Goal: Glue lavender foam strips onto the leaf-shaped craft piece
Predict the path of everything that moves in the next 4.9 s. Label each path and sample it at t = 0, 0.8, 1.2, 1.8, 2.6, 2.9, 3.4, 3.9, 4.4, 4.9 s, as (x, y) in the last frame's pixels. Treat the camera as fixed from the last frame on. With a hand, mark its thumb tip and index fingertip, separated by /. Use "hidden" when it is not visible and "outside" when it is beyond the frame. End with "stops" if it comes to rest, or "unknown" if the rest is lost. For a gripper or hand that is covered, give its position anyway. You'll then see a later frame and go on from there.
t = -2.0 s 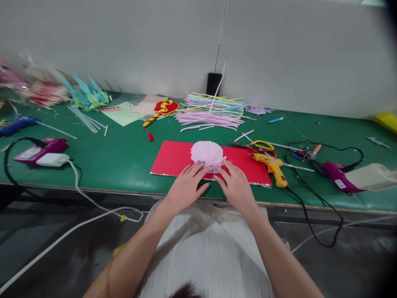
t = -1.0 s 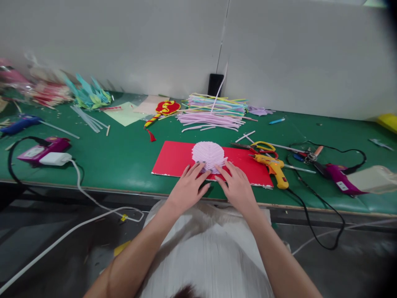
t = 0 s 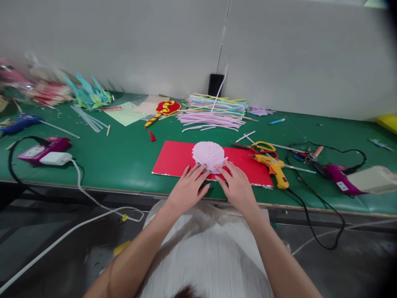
left hand: (209, 185)/(211, 173) (210, 186)/(210, 172) (209, 185)/(210, 170) (209, 185)/(210, 171) (209, 185)/(210, 171) (208, 185)/(210, 170) (209, 185)/(211, 171) (202, 172)/(206, 166) (197, 150)/(192, 149) (201, 151)/(194, 136)
right hand: (218, 178)/(216, 166) (218, 178)/(217, 166) (218, 178)/(217, 166) (218, 178)/(216, 166) (218, 178)/(216, 165) (218, 178)/(215, 166) (216, 180)/(215, 164) (225, 162)/(221, 162) (221, 162)/(222, 162) (232, 153)/(231, 150)

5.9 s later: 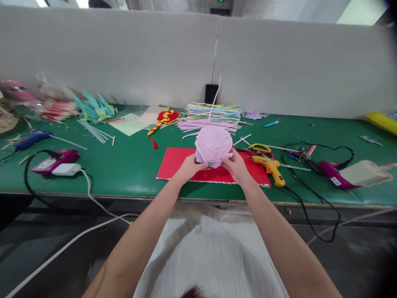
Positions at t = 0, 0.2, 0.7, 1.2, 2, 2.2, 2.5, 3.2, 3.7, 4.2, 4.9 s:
left hand: (212, 165)/(209, 157) (213, 164)/(210, 158) (213, 165)/(209, 160) (212, 164)/(209, 159) (212, 165)/(209, 159) (212, 165)/(209, 159) (212, 165)/(208, 159) (213, 164)/(209, 159) (208, 160)/(205, 155) stops
right hand: (221, 156)/(223, 148) (217, 160)/(221, 149) (218, 159)/(219, 149) (217, 160)/(219, 151) (217, 160)/(219, 151) (217, 160)/(219, 151) (217, 160)/(218, 151) (216, 161)/(217, 152) (218, 158)/(218, 153) (219, 156)/(219, 157) (221, 157)/(221, 159)

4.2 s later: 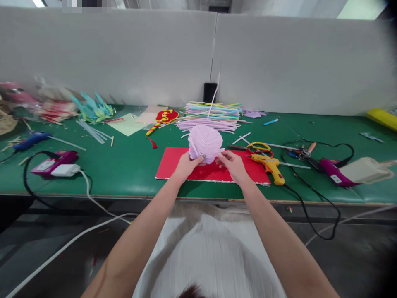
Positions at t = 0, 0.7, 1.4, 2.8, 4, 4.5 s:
lavender leaf-shaped craft piece: (205, 144) (206, 146) (206, 146) (211, 146) (211, 148) (212, 152)
right hand: (218, 155)/(218, 157) (220, 156)/(220, 158) (219, 155)/(219, 158) (221, 154)/(224, 167) (231, 147)/(223, 147) (221, 156)/(222, 147)

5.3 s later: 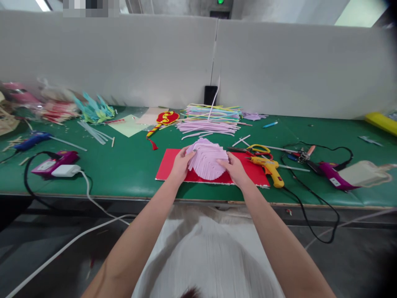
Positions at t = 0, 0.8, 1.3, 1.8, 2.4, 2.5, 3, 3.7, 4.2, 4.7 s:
lavender leaf-shaped craft piece: (208, 159) (208, 169) stops
yellow hot glue gun: (269, 166) (269, 166) (269, 166) (269, 166) (269, 166) (270, 163) (269, 162) (239, 138) (234, 141) (229, 143)
left hand: (197, 151)/(194, 147) (202, 157)/(202, 154) (203, 156)/(202, 153) (202, 156)/(203, 151) (206, 156)/(212, 158) (208, 156)/(212, 158) (217, 176)/(211, 162) (215, 173)/(212, 162) (212, 175)/(212, 162) (209, 175)/(212, 162)
right hand: (217, 161)/(219, 156) (218, 159)/(219, 156) (220, 156)/(222, 160) (219, 158)/(223, 160) (262, 157)/(262, 161) (269, 159)/(271, 164) (269, 165)/(273, 171) (245, 152)/(251, 155) (238, 155)/(246, 158) (232, 162)/(239, 157)

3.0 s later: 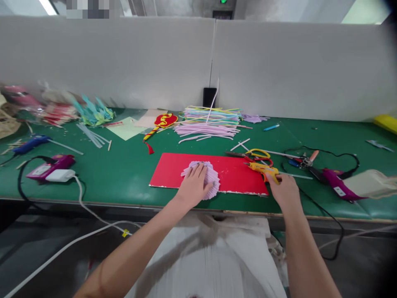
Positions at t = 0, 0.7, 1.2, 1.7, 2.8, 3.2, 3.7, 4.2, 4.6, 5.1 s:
yellow hot glue gun: (267, 171) (237, 147) (233, 149) (227, 152) (224, 151) (224, 152) (225, 152) (229, 155) (233, 159) (238, 164)
left hand: (213, 183)/(208, 168) (210, 180)/(208, 168) (208, 182)/(208, 168) (205, 182)/(208, 168) (198, 172)/(204, 159) stops
right hand: (268, 172)/(272, 178) (242, 159)/(249, 160) (236, 161)/(244, 163) (229, 168)/(237, 162) (229, 168)/(231, 161) (229, 168)/(232, 161) (230, 168)/(232, 162) (235, 172)/(236, 164) (237, 175)/(239, 168) (243, 180)/(243, 174)

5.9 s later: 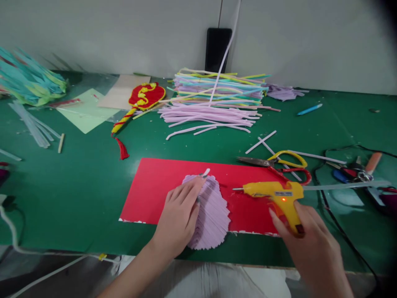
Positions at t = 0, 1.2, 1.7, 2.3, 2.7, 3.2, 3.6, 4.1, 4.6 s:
yellow hot glue gun: (282, 194) (310, 196) stops
left hand: (194, 200)/(205, 179) (199, 209)/(205, 187) (200, 208)/(206, 186) (200, 209)/(207, 188) (200, 208)/(207, 187) (200, 207)/(207, 187) (200, 207)/(207, 187) (200, 207)/(207, 186) (204, 209)/(213, 189)
right hand: (274, 213)/(284, 200) (229, 200)/(221, 195) (230, 199)/(224, 194) (229, 200)/(224, 195) (229, 202)/(224, 196) (228, 202)/(223, 197) stops

